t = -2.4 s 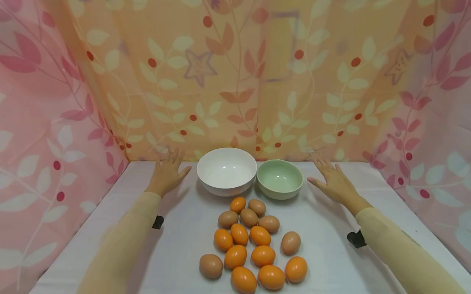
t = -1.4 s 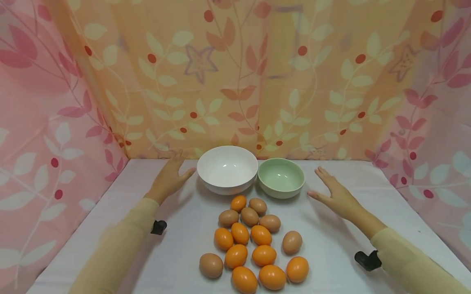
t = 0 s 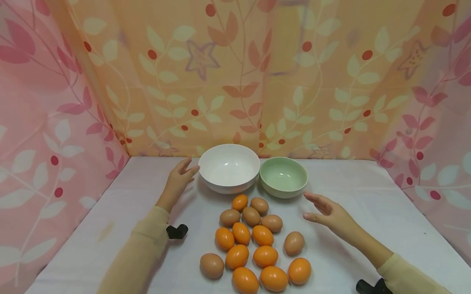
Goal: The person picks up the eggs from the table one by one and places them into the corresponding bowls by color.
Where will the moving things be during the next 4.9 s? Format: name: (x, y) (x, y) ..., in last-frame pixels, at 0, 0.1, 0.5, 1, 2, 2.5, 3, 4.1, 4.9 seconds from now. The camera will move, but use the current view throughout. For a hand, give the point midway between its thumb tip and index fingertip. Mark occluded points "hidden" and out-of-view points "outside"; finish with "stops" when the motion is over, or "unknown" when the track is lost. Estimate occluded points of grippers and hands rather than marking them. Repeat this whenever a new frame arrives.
brown egg: (294, 243) (294, 243) (294, 243) (294, 243) (294, 243) (294, 243) (294, 243) (288, 222) (280, 203)
right hand: (305, 205) (304, 206) (301, 212) (298, 221) (295, 236) (294, 241) (294, 241) (288, 219) (280, 200)

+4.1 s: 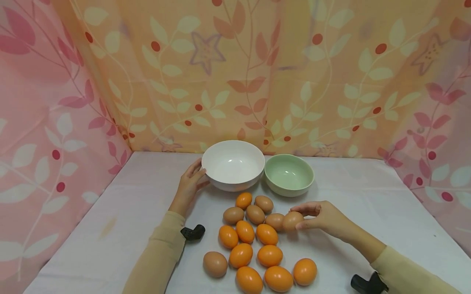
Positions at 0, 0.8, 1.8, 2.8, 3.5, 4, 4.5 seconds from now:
brown egg: (293, 221) (286, 202) (281, 179) (279, 172) (277, 173) (277, 175) (278, 177)
right hand: (293, 219) (286, 200) (282, 176) (279, 168) (277, 171) (276, 173) (275, 176)

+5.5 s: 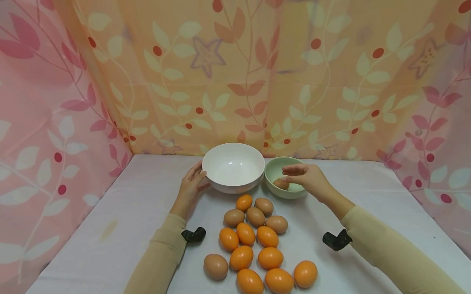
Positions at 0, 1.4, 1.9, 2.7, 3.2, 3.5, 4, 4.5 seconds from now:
brown egg: (277, 225) (277, 225) (277, 225) (277, 225) (278, 221) (278, 215) (279, 200) (279, 189)
right hand: (283, 174) (283, 210) (280, 216) (276, 222) (279, 217) (279, 212) (281, 197) (281, 186)

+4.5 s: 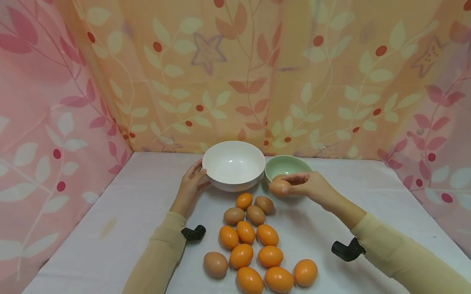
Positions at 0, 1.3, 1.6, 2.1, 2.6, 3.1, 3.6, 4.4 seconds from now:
brown egg: (280, 188) (282, 168) (283, 167) (281, 167) (281, 168) (279, 170) stops
right hand: (281, 185) (283, 164) (284, 163) (282, 163) (282, 165) (280, 168) (279, 170) (281, 166)

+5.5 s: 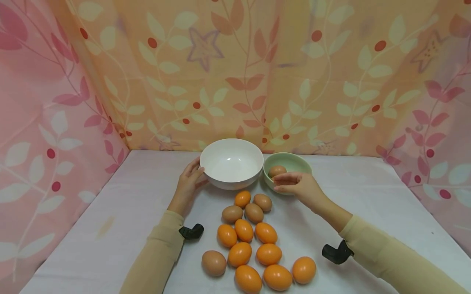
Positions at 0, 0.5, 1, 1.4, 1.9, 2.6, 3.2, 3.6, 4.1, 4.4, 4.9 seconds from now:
brown egg: (263, 203) (263, 203) (263, 203) (263, 203) (263, 202) (267, 199) (270, 191) (274, 182) (278, 174) stops
right hand: (273, 183) (270, 193) (267, 198) (265, 202) (264, 202) (268, 199) (271, 191) (276, 182) (280, 173) (280, 169) (277, 168)

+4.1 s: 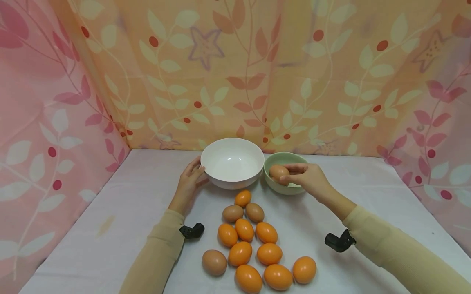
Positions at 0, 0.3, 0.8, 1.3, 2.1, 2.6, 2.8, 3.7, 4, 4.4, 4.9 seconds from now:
right hand: (281, 172) (281, 169) (278, 168) (277, 167) (275, 173) (275, 174) (280, 172) (294, 221) (300, 239) (306, 256) (307, 264)

